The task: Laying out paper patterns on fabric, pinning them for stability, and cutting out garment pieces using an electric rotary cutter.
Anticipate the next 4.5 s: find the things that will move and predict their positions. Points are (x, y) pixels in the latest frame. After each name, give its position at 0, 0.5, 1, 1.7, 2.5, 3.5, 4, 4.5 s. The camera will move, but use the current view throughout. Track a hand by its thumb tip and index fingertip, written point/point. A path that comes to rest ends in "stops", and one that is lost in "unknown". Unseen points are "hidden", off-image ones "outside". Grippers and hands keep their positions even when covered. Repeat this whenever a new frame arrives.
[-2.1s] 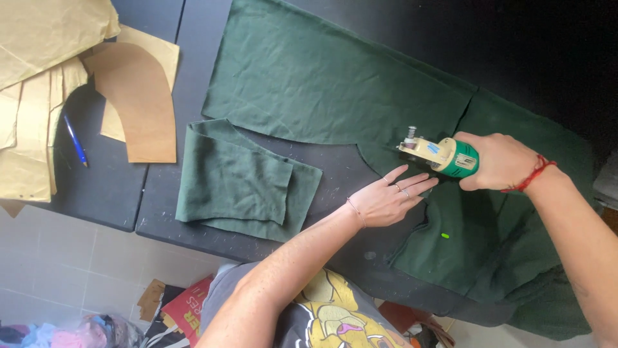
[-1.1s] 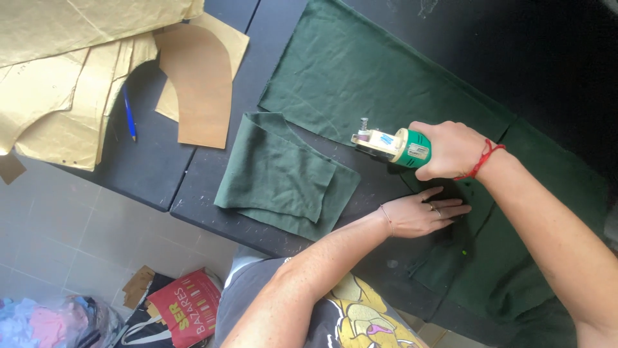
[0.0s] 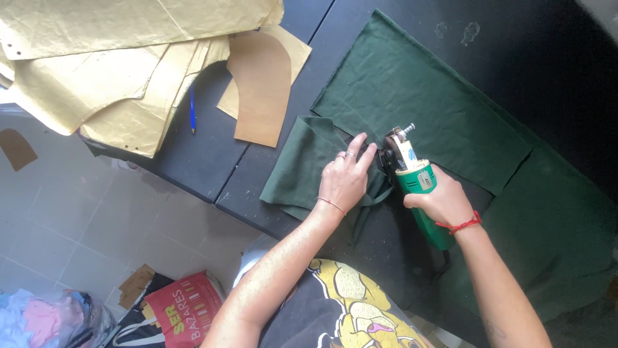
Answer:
green and cream electric rotary cutter: (415, 174) (406, 141) (368, 100) (446, 203) (493, 283) (447, 333) (446, 325) (451, 311)
long green fabric panel: (420, 111) (420, 111) (420, 111) (420, 111) (420, 111) (402, 178) stops
thin green fabric scrap: (372, 198) (374, 195) (372, 195) (140, 231) hidden hidden hidden hidden
left hand: (360, 163)/(373, 145) (361, 165)/(371, 149) (362, 163)/(374, 149) (100, 222)/(95, 204) (431, 221)/(435, 214) (384, 270)/(380, 271) (416, 276)/(417, 278) (407, 277)/(421, 282)
right hand: (399, 203)/(416, 178) (400, 175)/(409, 146) (369, 137)/(374, 104) (415, 227)/(428, 203) (459, 289)/(472, 282) outside/(442, 333) (434, 345)/(442, 327) (437, 334)/(447, 312)

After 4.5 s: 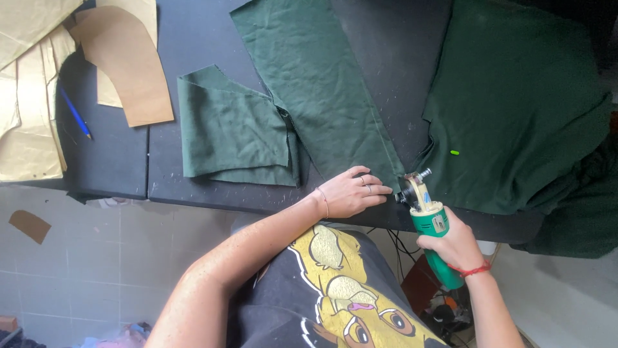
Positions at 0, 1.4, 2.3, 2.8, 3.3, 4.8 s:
green and cream electric rotary cutter: (429, 216) (409, 151) (396, 109) (388, 83) (380, 59) (367, 4)
left hand: (369, 199)/(384, 199) (374, 201)/(386, 193) (374, 198)/(383, 197) (375, 198)/(382, 198) (376, 201)/(384, 202) (328, 67)/(337, 46)
right hand: (419, 243)/(428, 219) (397, 183)/(409, 158) (384, 143)/(397, 123) (377, 119)/(390, 98) (368, 100)/(382, 80) (376, 45)/(375, 13)

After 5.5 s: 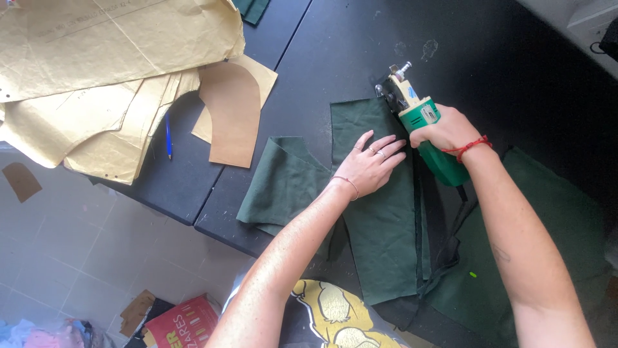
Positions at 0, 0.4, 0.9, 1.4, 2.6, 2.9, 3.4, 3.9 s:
green and cream electric rotary cutter: (418, 112) (464, 154) (478, 305) (462, 262) stops
long green fabric panel: (380, 213) (380, 213) (380, 213) (380, 213) (380, 213) (364, 217) (388, 211) (232, 327)
green fabric trouser piece: (280, 184) (280, 184) (280, 184) (280, 184) (280, 184) (300, 178) (257, 180) (316, 244)
long green fabric offcut strip: (425, 208) (425, 208) (432, 121) outside hidden hidden hidden hidden
left hand: (390, 167)/(405, 156) (391, 168)/(406, 155) (436, 126)/(427, 124) outside (259, 237)/(263, 239) (328, 233)/(330, 216) (151, 165)/(127, 158) (218, 223)/(303, 218)
right hand: (408, 147)/(419, 126) (433, 180)/(452, 160) (458, 313)/(474, 314) (443, 271)/(482, 275) (373, 261)/(376, 254) (344, 223)/(354, 204) (410, 190)/(412, 182) (352, 244)/(345, 241)

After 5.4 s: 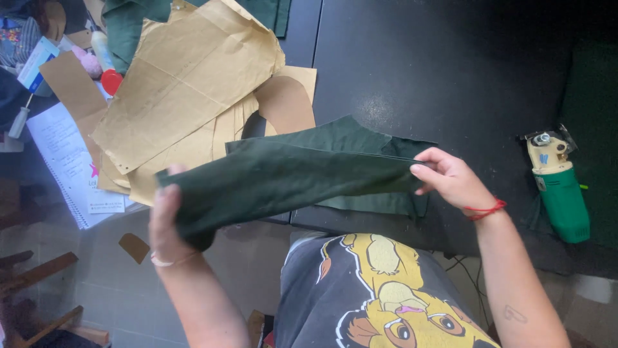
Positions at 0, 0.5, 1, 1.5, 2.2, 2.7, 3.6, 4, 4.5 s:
green and cream electric rotary cutter: (556, 181) (556, 181) (556, 181) (556, 181) (556, 181) (556, 181) (556, 181) (552, 184) (501, 197)
long green fabric panel: (290, 179) (243, 199) (331, 167) (323, 164) (331, 173) (331, 172) outside outside outside
green fabric trouser piece: (348, 135) (348, 135) (348, 135) (348, 135) (348, 135) (409, 210) outside hidden hidden
left hand: (233, 161)/(230, 151) (266, 184)/(251, 165) (270, 183)/(260, 167) (224, 168)/(219, 165) (244, 171)/(227, 163) (246, 171)/(233, 176) outside (338, 132)/(348, 128) (298, 165)/(307, 162)
right hand: (415, 168)/(409, 162) (428, 173)/(431, 157) (402, 169)/(406, 161) (383, 174)/(383, 151) (428, 179)/(437, 163) (412, 176)/(425, 181) (443, 194)/(432, 192) (528, 206)/(575, 192) (489, 214)/(519, 199)

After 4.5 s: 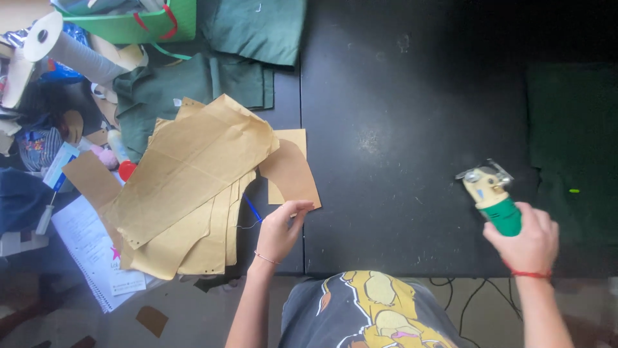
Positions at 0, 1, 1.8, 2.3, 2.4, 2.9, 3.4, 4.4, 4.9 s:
green and cream electric rotary cutter: (497, 208) (314, 218) stops
large dark green fabric length: (576, 145) (576, 145) (558, 164) (610, 117) (604, 122) (554, 122) (557, 111) (505, 93) outside
left hand: (303, 212)/(310, 207) (456, 229)/(457, 209) (514, 218)/(534, 190) (535, 73)/(523, 45) (532, 85)/(516, 56) (503, 31)/(507, 25) outside outside outside
right hand: (492, 226)/(516, 207) (559, 192)/(559, 176) (495, 174)/(486, 164) outside outside outside outside outside outside

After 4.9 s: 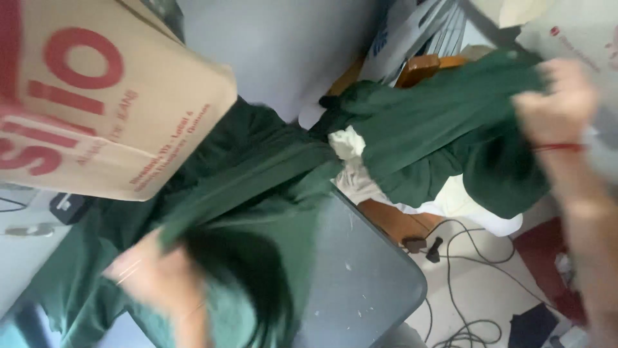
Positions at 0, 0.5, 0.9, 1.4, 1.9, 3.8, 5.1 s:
large dark green fabric length: (251, 193) (206, 227) (199, 232) (194, 248) (201, 257) (196, 273) (195, 299)
left hand: (168, 238)/(175, 245) outside outside outside outside outside outside
right hand: (513, 105)/(521, 76) (529, 122)/(541, 105) (344, 181)/(336, 164) (353, 143)/(348, 135) (351, 235)/(344, 223) (303, 143)/(305, 133) unknown

